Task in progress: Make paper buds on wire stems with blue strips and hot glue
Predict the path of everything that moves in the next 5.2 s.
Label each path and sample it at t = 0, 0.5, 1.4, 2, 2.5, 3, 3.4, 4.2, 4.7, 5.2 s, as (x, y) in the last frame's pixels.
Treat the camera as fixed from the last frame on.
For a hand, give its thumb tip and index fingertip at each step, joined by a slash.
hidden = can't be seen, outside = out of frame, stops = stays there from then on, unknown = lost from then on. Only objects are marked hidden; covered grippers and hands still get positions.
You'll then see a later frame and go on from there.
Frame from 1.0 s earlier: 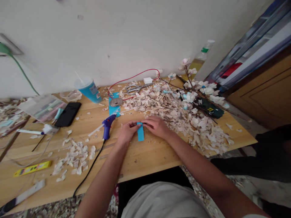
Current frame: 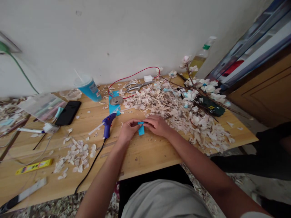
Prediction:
blue paper strip: (141, 129) (141, 128) (140, 124) (140, 126) (141, 125) (138, 121) (141, 124) (144, 140) (140, 126) (138, 125)
left hand: (143, 125)/(141, 122) (143, 125)/(142, 122) (143, 124)/(140, 119) (141, 120)/(140, 122) (141, 122)/(140, 118) (133, 121)/(136, 116) (134, 130)/(139, 119) (140, 136)/(143, 125) (138, 129)/(139, 120) (133, 129)/(133, 117)
right hand: (144, 125)/(141, 122) (144, 124)/(142, 123) (146, 123)/(142, 120) (148, 122)/(140, 120) (147, 120)/(143, 116) (146, 123)/(140, 118) (148, 123)/(144, 123) (149, 126)/(147, 129) (146, 122)/(143, 122) (146, 127)/(142, 113)

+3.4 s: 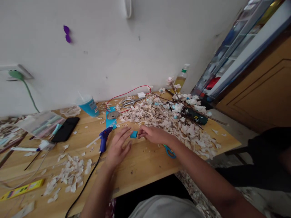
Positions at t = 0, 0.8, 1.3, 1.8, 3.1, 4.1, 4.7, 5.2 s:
blue paper strip: (134, 134) (137, 149) (135, 137) (133, 135) (134, 145) stops
blue-purple hot glue gun: (105, 136) (105, 136) (105, 136) (105, 136) (99, 144) (167, 159) (167, 163) (181, 167)
left hand: (129, 141)/(133, 131) (135, 147)/(137, 136) (134, 141)/(134, 132) (129, 141)/(129, 129) (107, 155)/(105, 156) (145, 144)/(144, 141) (147, 143)/(145, 142) (132, 155)/(130, 159)
right hand: (142, 135)/(139, 135) (144, 138)/(142, 140) (141, 133)/(138, 134) (140, 138)/(136, 126) (118, 177)/(121, 153) (159, 163)/(156, 162) (159, 170)/(155, 168) (172, 171)/(167, 168)

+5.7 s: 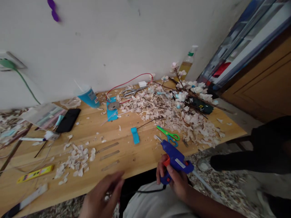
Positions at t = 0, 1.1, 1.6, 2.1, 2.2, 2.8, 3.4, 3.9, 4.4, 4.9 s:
blue paper strip: (135, 135) (135, 135) (135, 135) (135, 135) (135, 135) (135, 135) (133, 130) (128, 124) (126, 123) (129, 131)
thin brown wire stem: (145, 124) (145, 124) (145, 124) (145, 124) (145, 124) (145, 124) (144, 120) (138, 122) (135, 125) (134, 124)
blue-purple hot glue gun: (176, 158) (178, 161) (183, 157) (165, 146) (162, 145) (168, 146) (146, 139) (150, 127) (146, 122) (143, 118)
left hand: (122, 184)/(124, 174) (160, 139)/(157, 141) (128, 176)/(116, 187) unknown
right hand: (167, 165)/(160, 163) (169, 167)/(163, 166) (171, 160)/(167, 158) (157, 150)/(156, 150) (155, 148)/(155, 147) (160, 150)/(158, 148) (145, 145)/(146, 144) (145, 131)/(145, 129) unknown

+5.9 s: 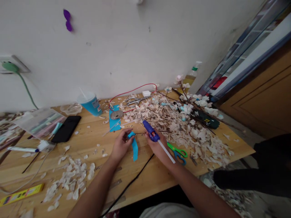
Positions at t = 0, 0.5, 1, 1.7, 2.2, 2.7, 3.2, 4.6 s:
blue paper strip: (135, 146) (133, 148) (136, 152) (133, 158) (134, 148) stops
thin brown wire stem: (141, 134) (141, 136) (139, 136) (141, 138) (146, 135) stops
blue-purple hot glue gun: (151, 131) (149, 132) (148, 132) (149, 132) (152, 153) (145, 150) stops
left hand: (134, 137)/(132, 130) (135, 138)/(131, 128) (134, 139)/(135, 135) (137, 140)/(136, 138) (134, 138)/(135, 135) (133, 138)/(134, 138) stops
right hand: (146, 134)/(146, 132) (147, 135)/(146, 134) (146, 136)/(146, 135) (148, 136)/(147, 135) (149, 157)/(152, 158) (143, 152)/(146, 152) (142, 151)/(145, 150) (142, 151)/(146, 153)

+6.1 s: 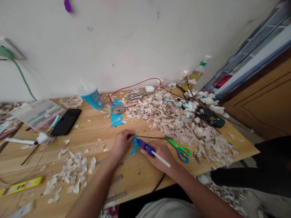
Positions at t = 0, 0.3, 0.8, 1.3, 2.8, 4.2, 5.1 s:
right hand: (143, 150)/(146, 150) (144, 148)/(147, 150) (144, 149)/(148, 151) (145, 150)/(147, 151) (147, 151)/(150, 153) (147, 151)/(150, 153) (148, 153)/(151, 153)

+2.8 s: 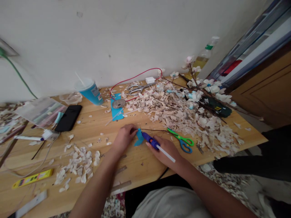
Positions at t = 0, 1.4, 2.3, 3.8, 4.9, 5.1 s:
blue-purple hot glue gun: (151, 140) (151, 140) (152, 142) (152, 144) (152, 144) (153, 146)

